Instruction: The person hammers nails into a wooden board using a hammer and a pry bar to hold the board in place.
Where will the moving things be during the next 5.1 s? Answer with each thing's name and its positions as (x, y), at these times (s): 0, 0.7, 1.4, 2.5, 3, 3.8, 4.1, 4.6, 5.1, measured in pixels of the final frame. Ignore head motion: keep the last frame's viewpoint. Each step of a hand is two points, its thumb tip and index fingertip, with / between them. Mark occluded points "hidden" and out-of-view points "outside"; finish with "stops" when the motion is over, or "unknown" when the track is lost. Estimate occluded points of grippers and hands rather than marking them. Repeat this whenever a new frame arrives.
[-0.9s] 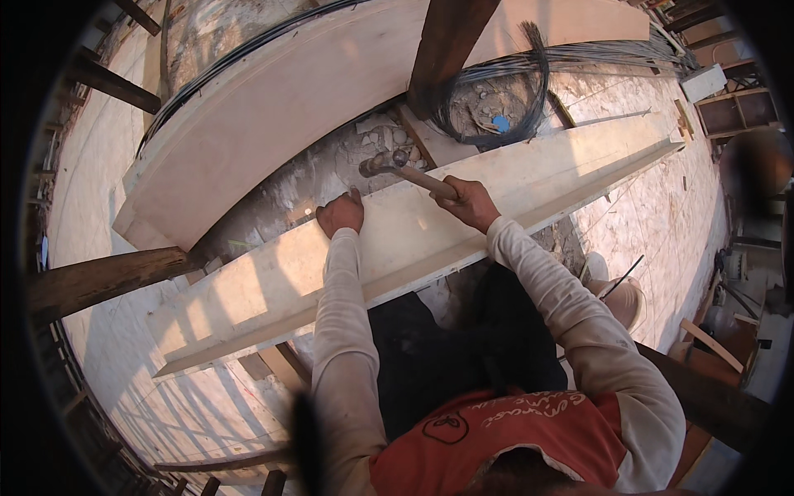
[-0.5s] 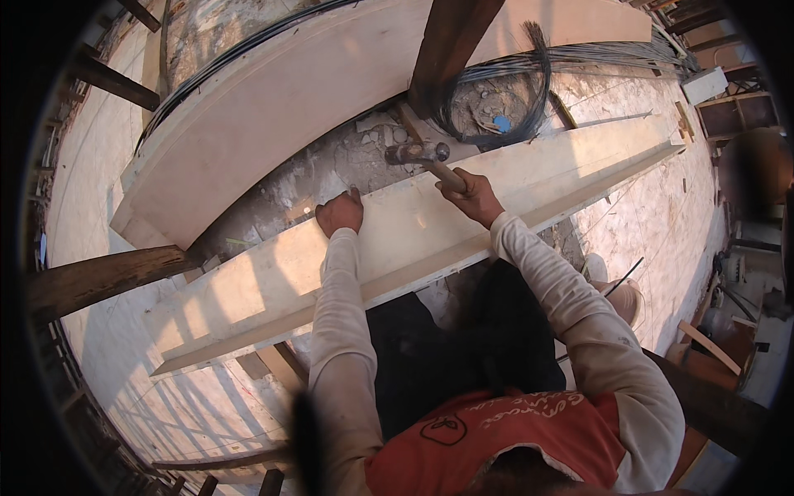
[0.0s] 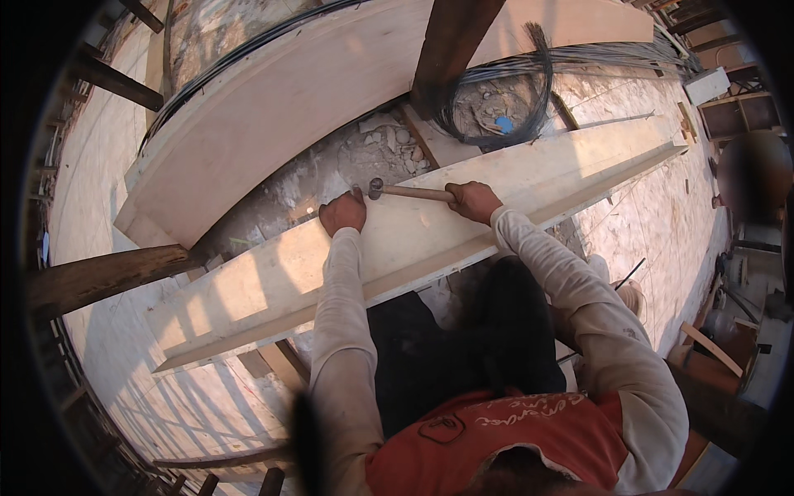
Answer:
wooden-handled hammer: (412, 192) (459, 172) (406, 185) (466, 320) (432, 328) (459, 284) (461, 245) (460, 319) (508, 342)
long L-shaped plywood formwork board: (409, 234) (410, 235) (408, 230) (412, 235) (414, 222) (421, 230) (430, 237) (437, 225) (471, 208)
left hand: (357, 191)/(351, 207) (355, 190)/(349, 207) (360, 191)/(352, 206) (372, 223)/(361, 200) (367, 191)/(341, 186) (385, 203)/(363, 197) (388, 191)/(369, 189) (365, 175)/(359, 173) (418, 209)/(396, 187)
right hand: (448, 205)/(452, 196) (452, 204)/(458, 199) (446, 209)/(453, 204) (466, 323)/(452, 334) (432, 310)/(416, 326) (491, 321)/(494, 304) (495, 263)/(499, 239) (499, 333)/(501, 311) (522, 382)/(519, 355)

